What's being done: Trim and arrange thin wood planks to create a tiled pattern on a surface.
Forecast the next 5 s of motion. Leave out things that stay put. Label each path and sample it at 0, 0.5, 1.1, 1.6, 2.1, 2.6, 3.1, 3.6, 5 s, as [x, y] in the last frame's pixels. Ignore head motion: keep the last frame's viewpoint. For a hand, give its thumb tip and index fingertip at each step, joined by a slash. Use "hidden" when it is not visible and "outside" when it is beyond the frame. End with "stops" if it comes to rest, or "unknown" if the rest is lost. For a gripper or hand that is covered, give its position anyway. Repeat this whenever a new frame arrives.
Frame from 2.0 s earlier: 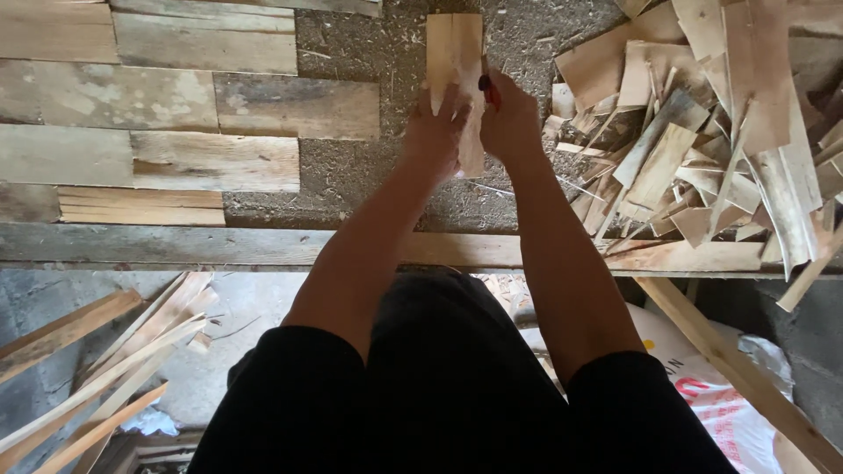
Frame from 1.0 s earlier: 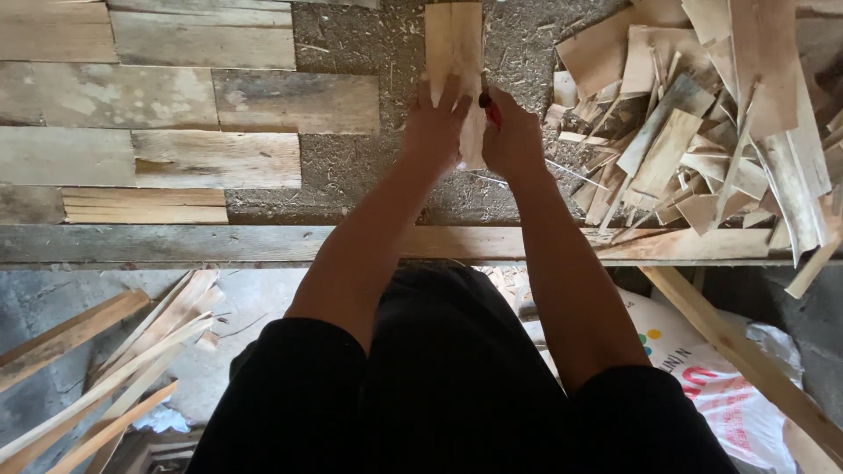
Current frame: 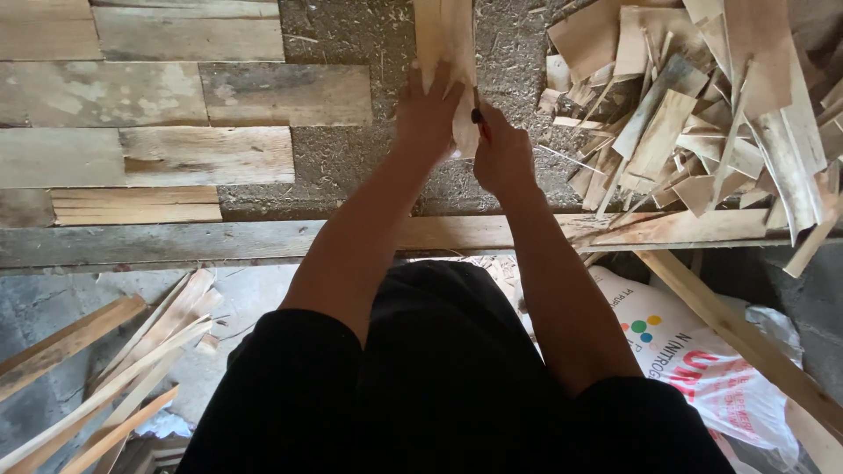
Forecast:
red utility knife: [479, 120] [479, 135] [478, 153] [477, 169] [474, 183] [480, 187] [473, 63] [473, 64] [482, 78]
right hand: [485, 135]/[479, 104] [484, 149]/[480, 116] [483, 167]/[480, 140] [481, 188]/[480, 157] [481, 203]/[478, 174] [486, 205]/[482, 176] [476, 83]/[478, 42] [477, 81]/[478, 37] [487, 92]/[482, 59]

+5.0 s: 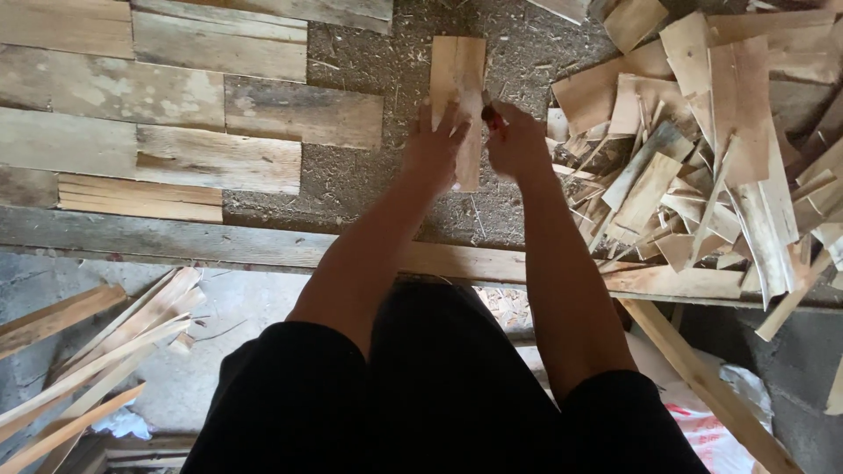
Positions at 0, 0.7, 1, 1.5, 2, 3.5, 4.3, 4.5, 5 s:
red utility knife: [491, 117] [489, 146] [488, 170] [482, 210] [496, 201] [486, 145] [480, 215] [501, 210] [492, 162]
right hand: [495, 130]/[493, 100] [495, 159]/[491, 132] [490, 183]/[487, 159] [486, 225]/[481, 205] [498, 220]/[495, 191] [492, 154]/[484, 142] [485, 233]/[487, 208] [495, 229]/[504, 206] [482, 172]/[493, 179]

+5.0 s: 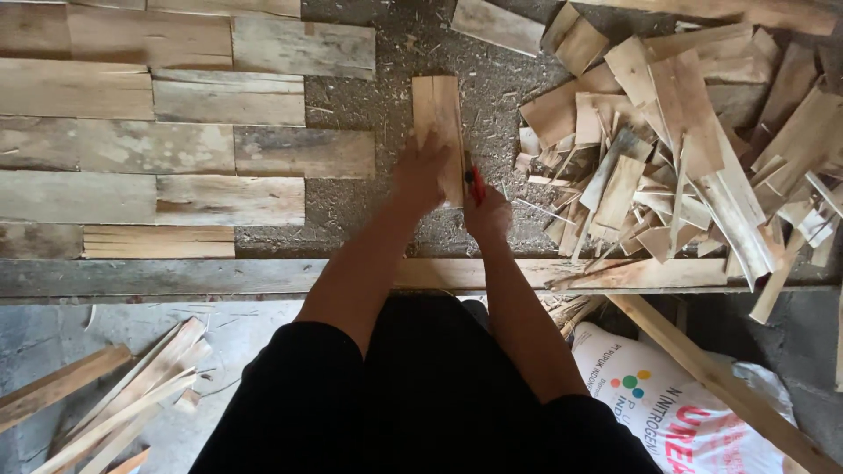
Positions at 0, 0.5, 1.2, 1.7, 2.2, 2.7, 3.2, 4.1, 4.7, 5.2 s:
red utility knife: [474, 180] [543, 185] [478, 183] [486, 186] [493, 192] [525, 175] [513, 194] [521, 199] [533, 221] [587, 217]
thin tan wood plank with a split end: [439, 141] [442, 143] [432, 138] [438, 143] [445, 138] [414, 184] [421, 187] [439, 204] [433, 205] [431, 202]
left hand: [439, 193]/[449, 144] [444, 200]/[450, 145] [405, 197]/[406, 185] [416, 199]/[417, 190] [425, 189]/[424, 185] [423, 202]/[411, 190] [428, 204]/[421, 197] [390, 207]/[382, 197] [392, 207]/[357, 191] [455, 224]/[467, 200]
right hand: [465, 190]/[477, 196] [537, 196]/[539, 205] [461, 202]/[472, 200] [466, 202]/[467, 198] [475, 211]/[476, 201] [503, 193]/[504, 187] [488, 212]/[496, 208] [520, 199]/[510, 206] [526, 230]/[523, 224] [583, 228]/[593, 223]

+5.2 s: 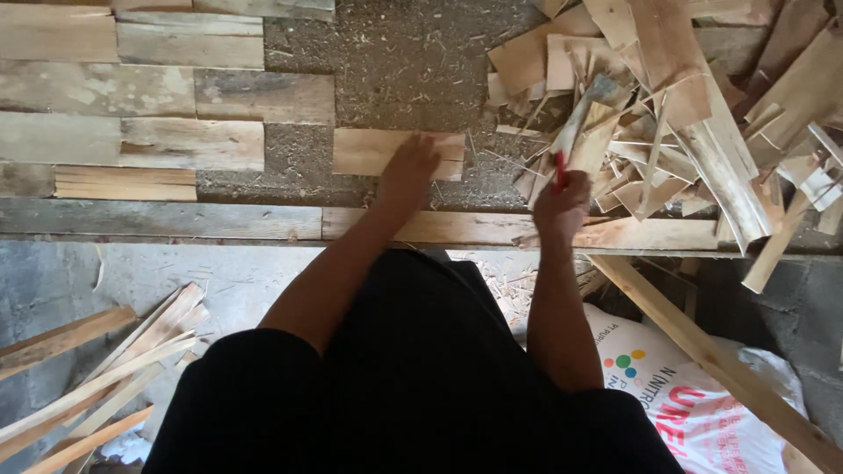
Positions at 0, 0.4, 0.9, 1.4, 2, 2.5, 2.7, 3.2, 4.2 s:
red utility knife: [560, 169] [597, 166] [667, 174] [518, 181] [475, 176] stops
short narrow yellowish wood strip: [589, 147] [591, 145] [661, 156] [483, 167] [448, 165] [445, 158] stops
left hand: [423, 178]/[434, 152] [423, 181]/[442, 157] [424, 178]/[441, 156] [421, 174]/[434, 155] [440, 210]/[447, 158] [439, 209]/[453, 152] [436, 203]/[452, 154] stops
right hand: [556, 181]/[565, 175] [571, 176]/[603, 168] [668, 180]/[669, 183] [505, 189]/[509, 186] [468, 186]/[473, 188] [460, 191]/[472, 191] stops

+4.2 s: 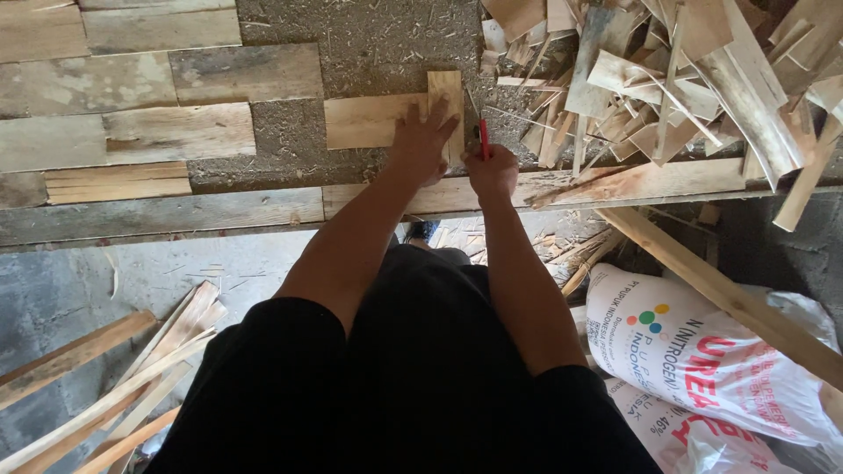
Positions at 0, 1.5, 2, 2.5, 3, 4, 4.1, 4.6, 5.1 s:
red utility knife: [482, 136] [459, 117] [461, 121] [460, 142] [464, 163] [460, 115] [462, 118] [464, 152] [466, 124]
left hand: [443, 170]/[456, 116] [448, 129]/[449, 115] [441, 142]/[450, 114] stops
right hand: [464, 155]/[477, 155] [462, 130]/[459, 109] [468, 140]/[459, 116] [465, 152]/[461, 128] [468, 177]/[466, 155] [469, 125]/[459, 114] [468, 127]/[458, 120] [468, 159]/[464, 146] [470, 136]/[469, 116]

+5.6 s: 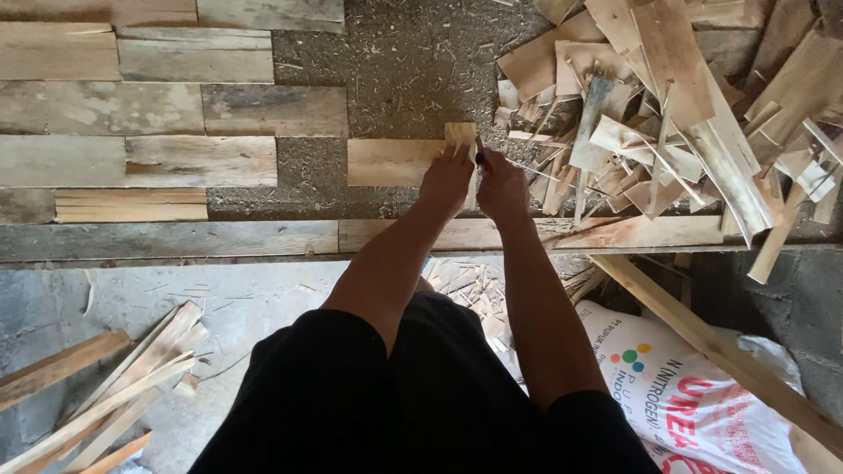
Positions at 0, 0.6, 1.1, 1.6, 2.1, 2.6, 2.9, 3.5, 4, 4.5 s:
red utility knife: [481, 157] [484, 181] [497, 191] [484, 157] [483, 190] [491, 165] [482, 150] [488, 206] [487, 159] [496, 182]
right hand: [483, 166]/[483, 151] [492, 189]/[481, 175] [497, 197]/[494, 182] [488, 165]/[485, 147] [489, 201]/[479, 188] [495, 177]/[492, 158] [485, 162]/[484, 140] [495, 215]/[489, 199] [492, 167]/[491, 147] [495, 196]/[498, 173]

